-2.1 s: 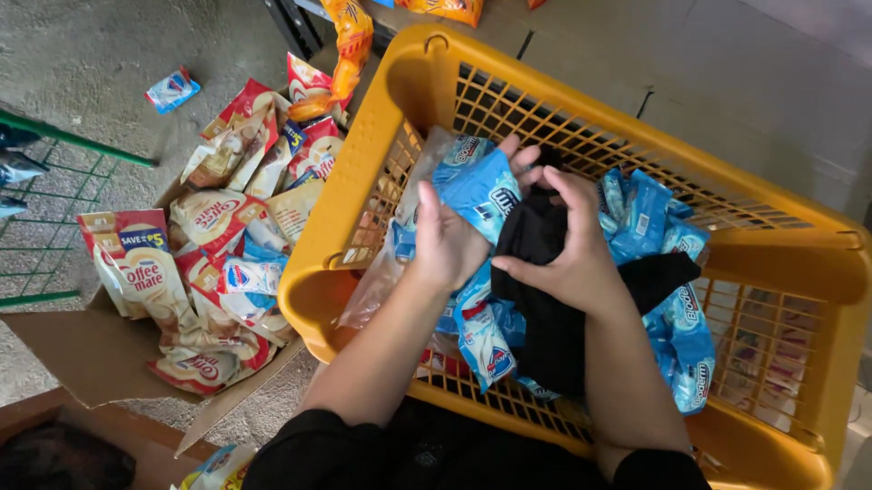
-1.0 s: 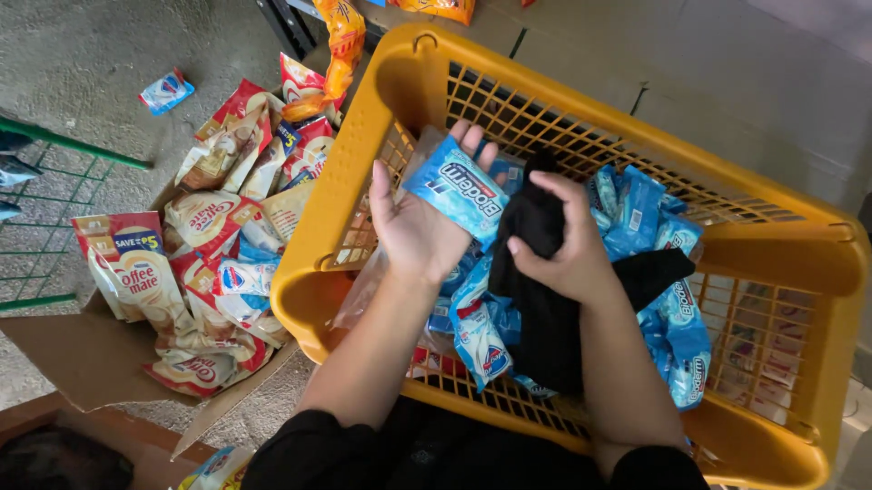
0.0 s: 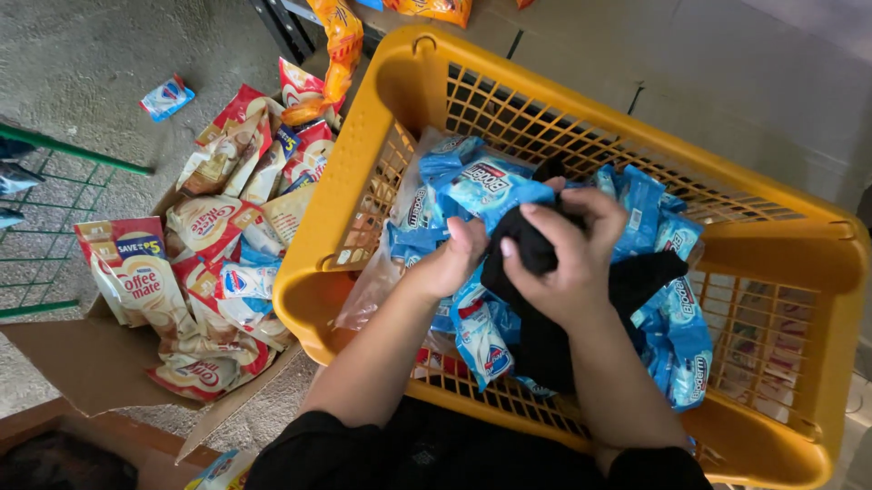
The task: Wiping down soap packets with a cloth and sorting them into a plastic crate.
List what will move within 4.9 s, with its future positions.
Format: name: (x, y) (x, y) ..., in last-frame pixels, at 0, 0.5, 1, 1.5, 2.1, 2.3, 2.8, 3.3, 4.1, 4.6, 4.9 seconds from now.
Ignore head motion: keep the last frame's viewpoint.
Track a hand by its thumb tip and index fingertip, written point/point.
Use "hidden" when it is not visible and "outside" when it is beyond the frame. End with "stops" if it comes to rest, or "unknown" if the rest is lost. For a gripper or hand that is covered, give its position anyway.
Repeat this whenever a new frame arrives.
left hand: (457, 221)/(477, 254) (457, 218)/(478, 251) (435, 205)/(540, 206) (439, 211)/(529, 221) (442, 214)/(542, 226) (456, 218)/(544, 239) (444, 209)/(541, 243) (438, 205)/(549, 209) (435, 205)/(521, 192) (438, 202)/(518, 210) (442, 196)/(530, 208)
right hand: (504, 238)/(529, 201) (539, 207)/(564, 178) (532, 211)/(551, 186) (496, 236)/(509, 211) (537, 207)/(561, 181) (507, 222)/(526, 195) (533, 208)/(559, 181) (524, 213)/(544, 188) (511, 214)/(527, 188) (488, 232)/(499, 202) (520, 214)/(540, 186)

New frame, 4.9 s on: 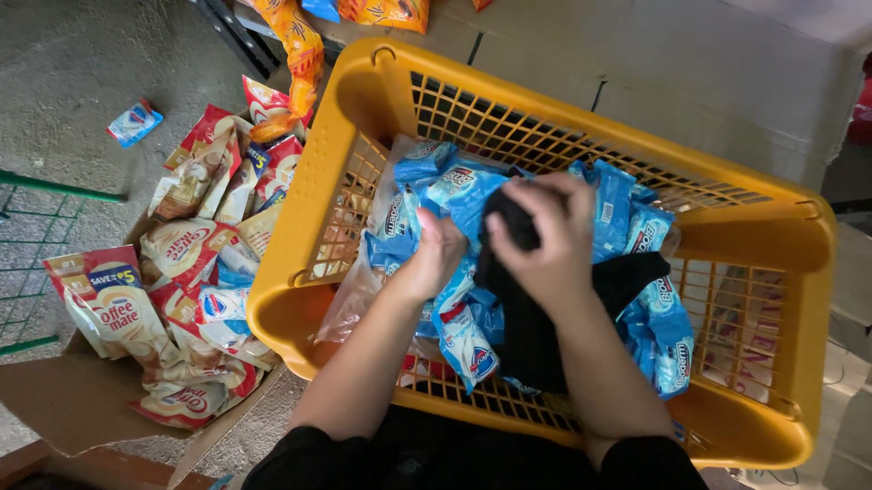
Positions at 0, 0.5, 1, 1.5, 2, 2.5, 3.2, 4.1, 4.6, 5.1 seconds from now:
blue Bioderm soap packet: (466, 192) (470, 196) (472, 204) (471, 205) (462, 198) (466, 195) (464, 194) (456, 187) (462, 185) (471, 210)
left hand: (416, 203)/(504, 209) (440, 215)/(488, 236) (449, 236)/(467, 265) (444, 232)/(485, 250) (425, 220)/(488, 233) (430, 217)/(479, 233) (423, 211)/(452, 257) (437, 191)/(492, 170) (429, 212)/(485, 207) (438, 183)/(475, 185)
right hand: (493, 215)/(509, 187) (478, 228)/(491, 197) (502, 213)/(518, 185) (500, 215)/(518, 184) (470, 233)/(482, 198) (490, 215)/(515, 179) (484, 221)/(503, 184) (479, 219)/(498, 185) (462, 230)/(482, 191) (500, 211)/(512, 177)

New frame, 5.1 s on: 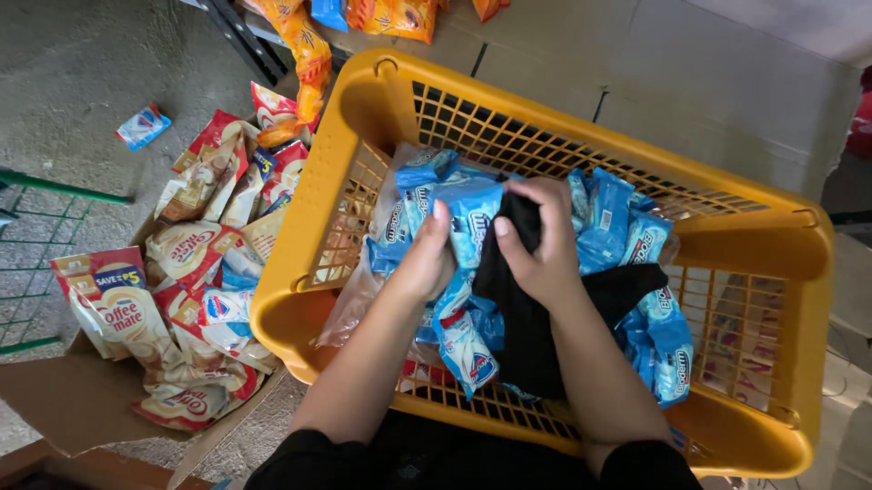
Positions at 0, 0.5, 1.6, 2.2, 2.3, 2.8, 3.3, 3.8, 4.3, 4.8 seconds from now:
blue Bioderm soap packet: (471, 218) (439, 199) (445, 197) (447, 203) (454, 207) (471, 221) stops
black cloth: (526, 308) (526, 313) (509, 323) (520, 330) (517, 317) (520, 334) (522, 336) (524, 323) (523, 330) (524, 333)
left hand: (439, 191)/(475, 193) (401, 188)/(455, 159) (441, 212)/(500, 241) (392, 198)/(487, 170) (407, 199)/(498, 173) (460, 242)/(528, 208) (443, 257)/(521, 207) (469, 271)/(522, 208) (477, 266)/(526, 213) (475, 260)/(509, 216)
right hand: (499, 218)/(510, 185) (476, 224)/(493, 189) (457, 257)/(489, 210) (468, 258)/(479, 231) (493, 237)/(504, 212) (492, 254)/(498, 230) (475, 272)/(472, 248) (498, 248)/(496, 225) (489, 256)/(487, 237) (479, 269)/(475, 249)

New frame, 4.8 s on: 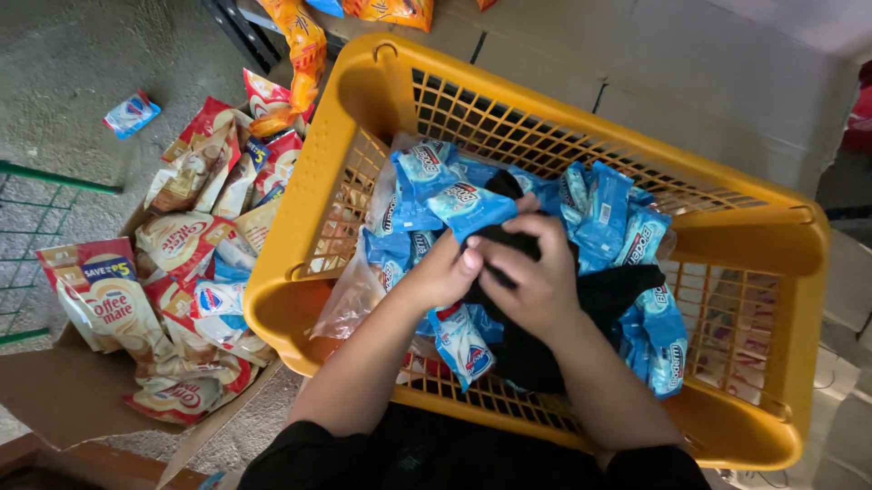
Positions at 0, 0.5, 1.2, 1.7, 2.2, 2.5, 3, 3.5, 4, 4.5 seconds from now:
blue Bioderm soap packet: (470, 208) (466, 211) (468, 210) (468, 210) (468, 210) (466, 210) (468, 212) (452, 207) (438, 204) (462, 205)
left hand: (476, 252)/(510, 208) (483, 248)/(523, 202) (492, 249)/(525, 202) (492, 246)/(522, 217) (489, 248)/(527, 205) (491, 245)/(524, 214) (489, 244)/(523, 210) (371, 190)/(478, 149) (361, 175)/(442, 133) (450, 191)/(473, 154)
right hand: (478, 261)/(475, 240) (499, 235)/(498, 212) (482, 255)/(479, 229) (494, 240)/(494, 216) (495, 243)/(493, 220) (502, 236)/(500, 212) (492, 243)/(492, 221) (463, 265)/(462, 247) (469, 267)/(485, 219) (486, 255)/(496, 231)

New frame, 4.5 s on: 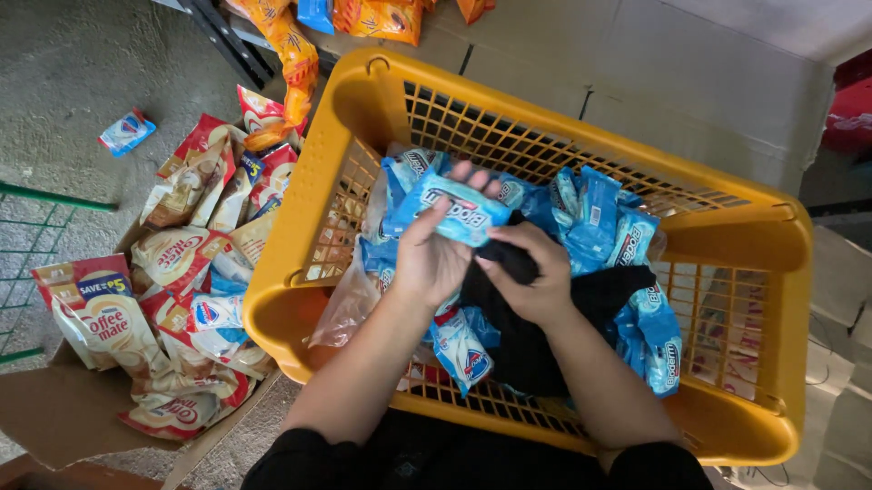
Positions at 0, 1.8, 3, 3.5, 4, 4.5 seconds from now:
blue Bioderm soap packet: (455, 211) (442, 187) (443, 182) (437, 184) (545, 202) (596, 159)
black cloth: (520, 316) (501, 281) (505, 281) (544, 307) (550, 294) (550, 291)
right hand: (481, 260)/(489, 236) (474, 213)/(485, 195) (470, 212)/(481, 194) (478, 214)/(487, 195) (592, 203)/(601, 185) (552, 202)/(628, 159)

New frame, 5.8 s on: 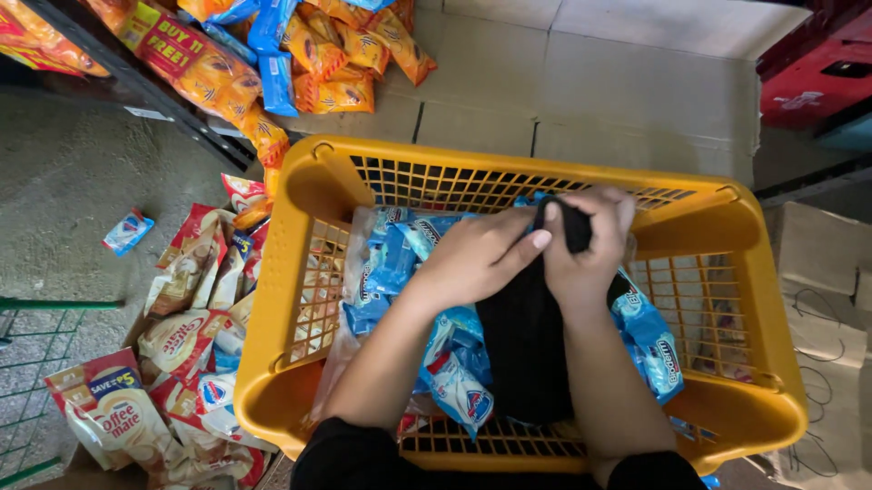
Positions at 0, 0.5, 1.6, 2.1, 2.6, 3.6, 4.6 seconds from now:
blue Bioderm soap packet: (529, 204) (518, 226) (510, 225) (534, 200) hidden hidden (527, 201)
left hand: (539, 239)/(539, 221) (505, 206)/(515, 231) (498, 198)/(507, 238) (523, 200)/(534, 226) (508, 195)/(519, 232) (520, 200)/(533, 230) (505, 191)/(509, 238)
right hand: (548, 206)/(561, 202) (542, 206)/(558, 205) (531, 210)/(542, 205) (534, 207)/(542, 200) (527, 210)/(534, 200) (532, 214)/(541, 206) (515, 219)/(524, 210)

